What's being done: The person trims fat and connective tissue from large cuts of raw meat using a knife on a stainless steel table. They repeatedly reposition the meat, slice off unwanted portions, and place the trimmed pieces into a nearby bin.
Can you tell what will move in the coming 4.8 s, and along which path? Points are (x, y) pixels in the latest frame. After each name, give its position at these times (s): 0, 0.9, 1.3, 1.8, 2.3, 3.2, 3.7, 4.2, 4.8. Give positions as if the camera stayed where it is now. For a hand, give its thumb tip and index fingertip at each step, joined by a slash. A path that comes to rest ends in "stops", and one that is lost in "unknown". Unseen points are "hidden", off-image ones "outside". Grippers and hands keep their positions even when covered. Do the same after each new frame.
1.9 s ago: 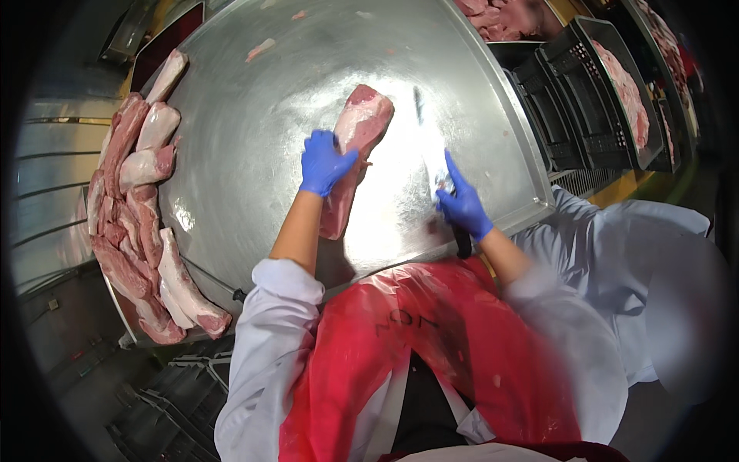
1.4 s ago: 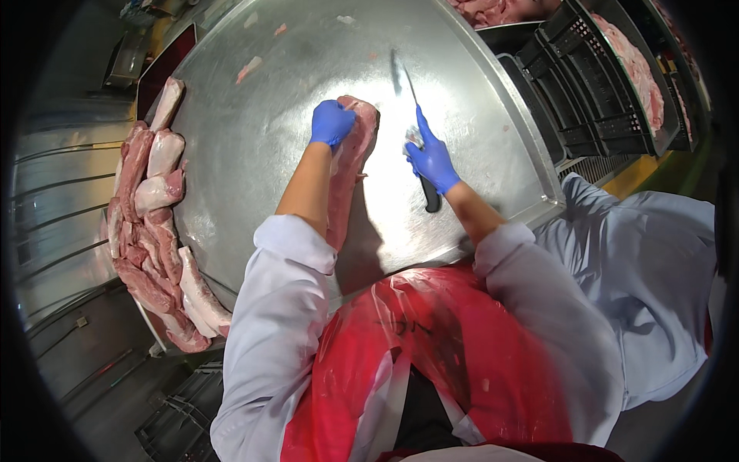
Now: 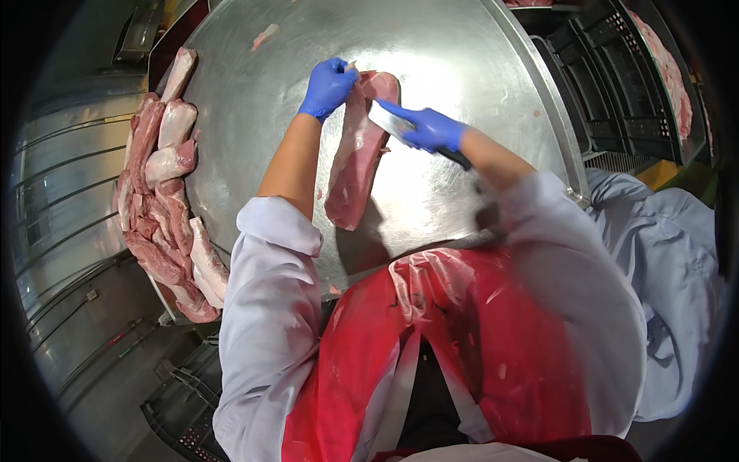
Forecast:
black-handled knife: (398, 126) (394, 139) (386, 147) (372, 173) (391, 204) (420, 133) (465, 124) (452, 118) (389, 95)
lean pork loin: (360, 152) (365, 145) (360, 144) (363, 137) (371, 138) (352, 146) (352, 146) (355, 148) (349, 154)
long strip of fat and membrane: hidden (348, 104) (339, 114) (317, 134) (282, 158) (259, 394) hidden hidden hidden
left hand: (362, 68)/(360, 77) (346, 72)/(348, 75) (321, 79)/(326, 79) (283, 95)/(289, 93) (222, 146)/(227, 127) (235, 431)/(235, 429) (333, 103)/(327, 84) (358, 89)/(356, 86) (373, 83)/(368, 86)
right hand: (407, 132)/(385, 99) (414, 147)/(380, 123) (404, 154)/(367, 134) (386, 180)/(355, 155) (396, 210)/(369, 190) (428, 149)/(412, 110) (459, 125)/(463, 86) (445, 123)/(452, 84) (386, 119)/(392, 79)

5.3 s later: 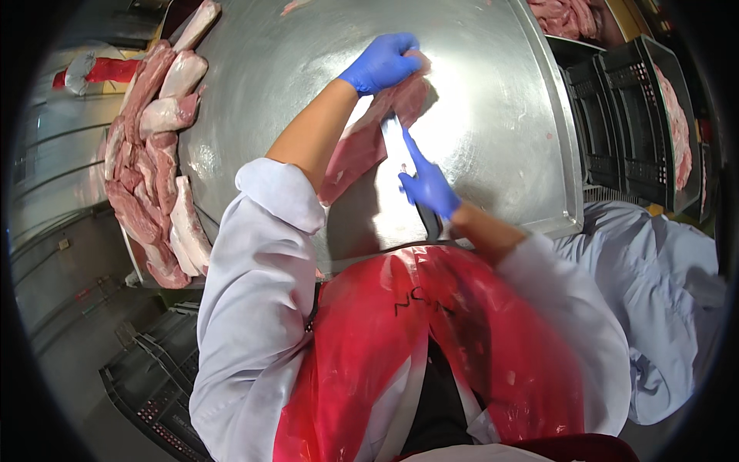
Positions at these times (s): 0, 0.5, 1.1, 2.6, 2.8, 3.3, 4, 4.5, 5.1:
black-handled knife: (406, 167) (382, 144) (354, 227) (369, 189) (347, 174) (347, 227) (363, 127) (459, 205) (511, 169)
lean pork loin: (369, 141) (365, 144) (351, 142) (351, 142) (351, 142) (351, 142) (350, 137) (397, 129) (391, 130)
wide strip of meat trimming: (404, 83) (402, 82) (189, 167) hidden hidden hidden hidden hidden hidden
thin sliver of meat: hidden hidden hidden (331, 128) (322, 133) (237, 219) hidden hidden hidden
left hand: (425, 64)/(416, 64) (422, 45)/(418, 54) (134, 191)/(133, 170) (327, 119)/(325, 120) (318, 120)/(317, 121) (215, 237)/(216, 238) (340, 168)/(324, 144) (298, 143)/(292, 122) (389, 136)/(369, 108)
right hand: (402, 162)/(406, 122) (381, 156)/(381, 120) (354, 210)/(346, 184) (364, 187)/(358, 148) (343, 175)/(339, 136) (349, 225)/(329, 201) (384, 150)/(367, 115) (465, 234)/(470, 192) (503, 185)/(522, 153)

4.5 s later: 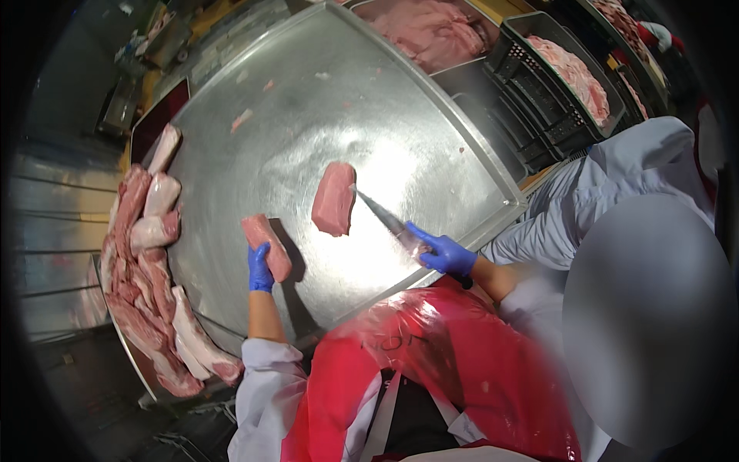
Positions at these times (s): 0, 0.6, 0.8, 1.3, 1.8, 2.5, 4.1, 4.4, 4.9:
black-handled knife: (406, 237) (440, 192) (429, 190) (390, 169) (364, 160) (368, 160) (375, 152) (365, 226) (314, 205)
lean pork loin: (335, 199) (331, 201) (338, 174) hidden hidden hidden hidden hidden hidden
fat-covered pork loin: (201, 341) (201, 341) (201, 341) (201, 341) (191, 337) (197, 338) (344, 139) (360, 157) (360, 157)
honing steel: (222, 327) (222, 327) (222, 327) (222, 327) (222, 327) (222, 327) (230, 303) (304, 255) (339, 257)
left hand: (266, 239)/(257, 225) (335, 211)/(313, 195) (325, 165)/(325, 161) (271, 193)/(250, 184) (213, 340)/(195, 352) (203, 345)/(205, 336) (249, 273)/(248, 271) (314, 280)/(318, 281) (347, 293)/(340, 296)
right hand: (422, 257)/(410, 223) (439, 207)/(443, 175) (432, 204)/(433, 172) (403, 190)/(396, 162) (369, 173)/(363, 144) (369, 171)/(368, 144) (396, 163)/(396, 143) (372, 233)/(356, 207) (323, 213)/(306, 194)

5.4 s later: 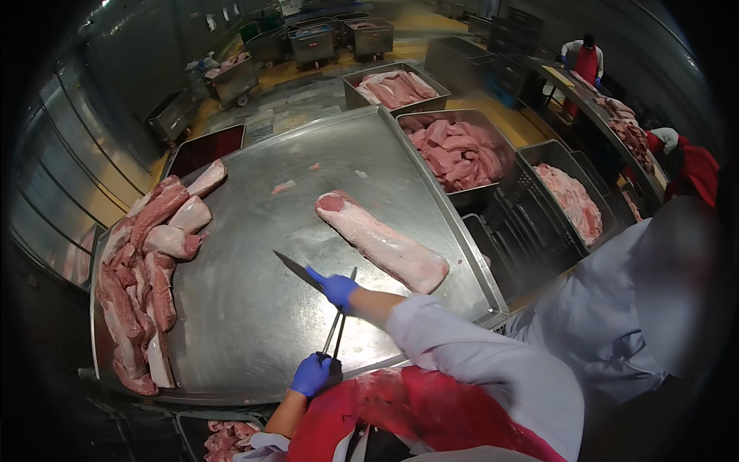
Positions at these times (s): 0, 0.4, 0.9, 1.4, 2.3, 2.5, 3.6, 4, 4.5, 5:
black-handled knife: (320, 284) (275, 335) (300, 271) (330, 283) (407, 279) (412, 274) (365, 206) (365, 204) (367, 237) (367, 244)
fat-covered pork loin: (382, 243) (382, 243) (382, 243) (382, 243) (382, 243) (382, 243) (364, 211) (356, 217) (352, 232) (345, 235)
honing steel: (335, 326) (295, 320) (299, 306) (340, 310) (208, 336) stops
left hand: (330, 358)/(323, 360) (291, 345)/(306, 353) (279, 367)/(273, 363) (314, 363)/(307, 358) (229, 343)/(219, 345) (281, 273)/(259, 267) (346, 202)/(335, 179) (348, 203)/(334, 179) (347, 199)/(331, 178) (346, 272)/(328, 243)
right hand: (328, 294)/(315, 270) (317, 338)/(284, 329) (331, 295)/(326, 281) (351, 300)/(353, 308) (404, 279)/(402, 283) (412, 278)/(407, 283) (358, 198)/(364, 181) (357, 197)/(358, 180) (365, 236)/(364, 216) (368, 244)/(371, 225)

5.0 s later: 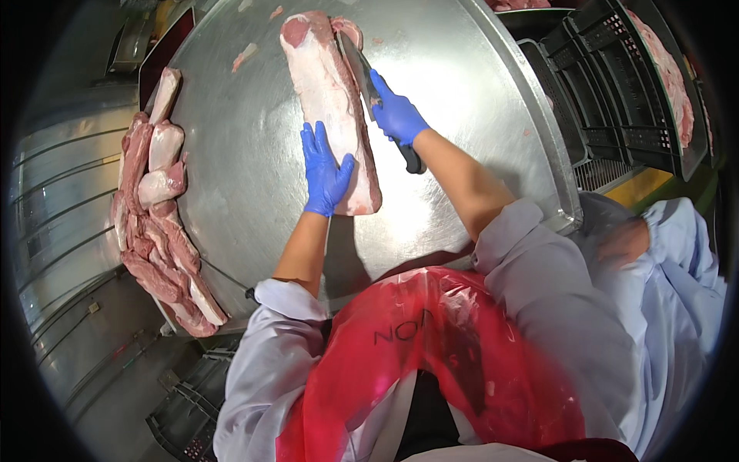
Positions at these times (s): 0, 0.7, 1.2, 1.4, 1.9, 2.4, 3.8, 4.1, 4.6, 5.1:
black-handled knife: (378, 104) (392, 178) (459, 256) (486, 242) (488, 178) (432, 135) (277, 168) (288, 166) (334, 47) (354, 116)
fat-covered pork loin: (333, 113) (337, 138) (327, 114) (324, 119) (323, 161) (313, 149) (314, 156) (331, 147) (417, 151) (406, 157)
long strip of side meat: hidden hidden hidden hidden (327, 95) (244, 169) (235, 403) (290, 402) hidden hidden
left hand: (354, 153)/(318, 119) (359, 148)/(323, 115) (357, 132)/(308, 109) (323, 142)/(313, 126) (306, 126)/(277, 121) (250, 180)/(250, 182) (225, 437)/(215, 429) (279, 422)/(281, 421) (285, 382)/(283, 384) (214, 332)/(208, 329)
right hand: (378, 105)/(378, 73) (387, 182)/(385, 143) (460, 276)/(463, 244) (485, 255)/(498, 217) (484, 191)/(498, 150) (433, 147)/(435, 105) (288, 173)/(260, 153) (288, 167)/(265, 153) (339, 66)/(332, 34) (354, 122)/(338, 96)

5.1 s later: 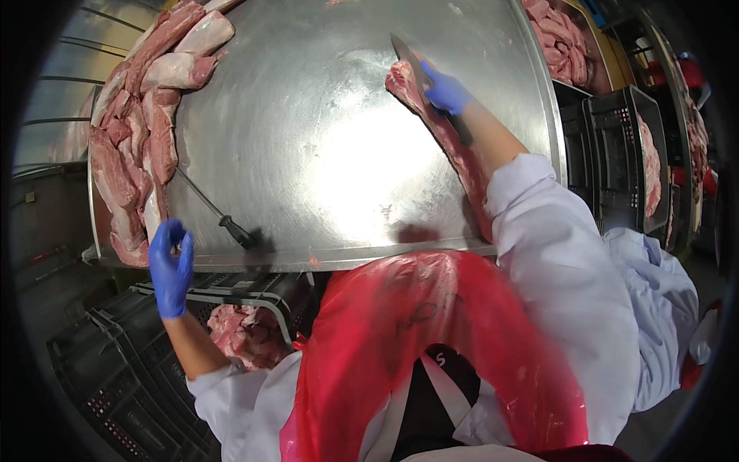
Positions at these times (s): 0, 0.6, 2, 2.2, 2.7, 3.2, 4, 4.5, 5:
black-handled knife: (427, 88) (454, 179) (509, 135) (483, 156) (498, 169) (522, 185) (518, 174) (439, 111) (411, 181)
fat-covered pork loin: (450, 139) (437, 144) (434, 146) (420, 153) (317, 164) (363, 139) (362, 126) (352, 122) (355, 128)
small meat scrap: hidden (345, 128) (196, 338) hidden hidden hidden hidden hidden hidden
left hand: (187, 237)/(180, 231) (340, 117)/(327, 124) (191, 338)/(195, 335) (215, 313)/(196, 308) (322, 141)/(301, 138) (375, 142)/(377, 129) (435, 119)/(434, 111) (425, 94)/(407, 93) (436, 98)/(421, 98)
right hand: (427, 92)/(421, 68) (453, 193)/(459, 158) (497, 143)/(508, 115) (474, 162)/(497, 139) (492, 174)/(514, 152) (513, 192)/(537, 176) (511, 181)/(530, 164) (436, 125)/(442, 95) (400, 175)/(397, 157)

